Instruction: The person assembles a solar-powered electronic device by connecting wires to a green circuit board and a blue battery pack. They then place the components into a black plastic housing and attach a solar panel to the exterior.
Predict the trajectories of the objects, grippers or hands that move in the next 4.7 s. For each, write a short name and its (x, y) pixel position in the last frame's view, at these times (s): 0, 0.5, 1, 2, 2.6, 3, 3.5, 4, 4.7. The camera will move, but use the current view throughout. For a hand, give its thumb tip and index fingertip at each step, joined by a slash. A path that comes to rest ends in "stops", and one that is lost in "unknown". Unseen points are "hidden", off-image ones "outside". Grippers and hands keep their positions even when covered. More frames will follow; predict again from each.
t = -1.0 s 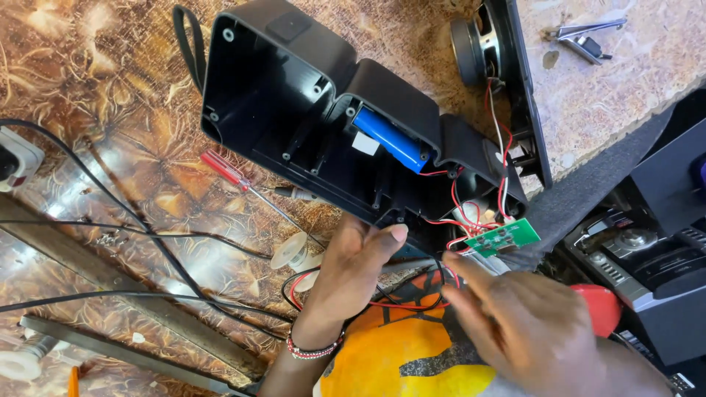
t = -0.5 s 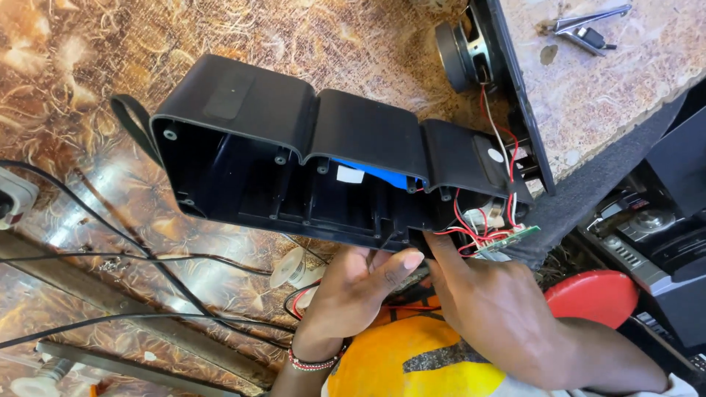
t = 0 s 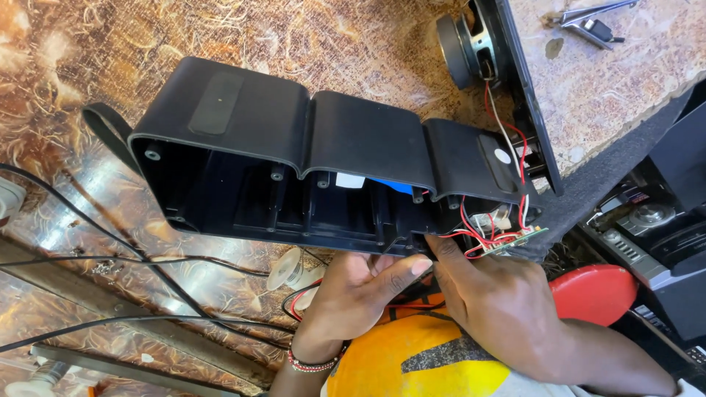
black plastic housing with solar panel: (325, 165) (323, 164) (320, 158) (426, 163) (430, 184) stops
left hand: (424, 262)/(437, 260) (427, 260)/(435, 271) (427, 261)/(372, 291) (402, 243)/(376, 186) (396, 252)/(373, 197) (400, 253)/(379, 201) (395, 258)/(380, 200) (400, 255)/(383, 206) (403, 248)/(382, 206)
right hand: (442, 269)/(434, 236) (447, 272)/(435, 231) (449, 271)/(435, 229) (459, 251)/(431, 204) (465, 220)/(435, 204) (470, 214)/(438, 227) (469, 231)/(437, 232) (472, 222)/(434, 228) (471, 225)/(434, 208)

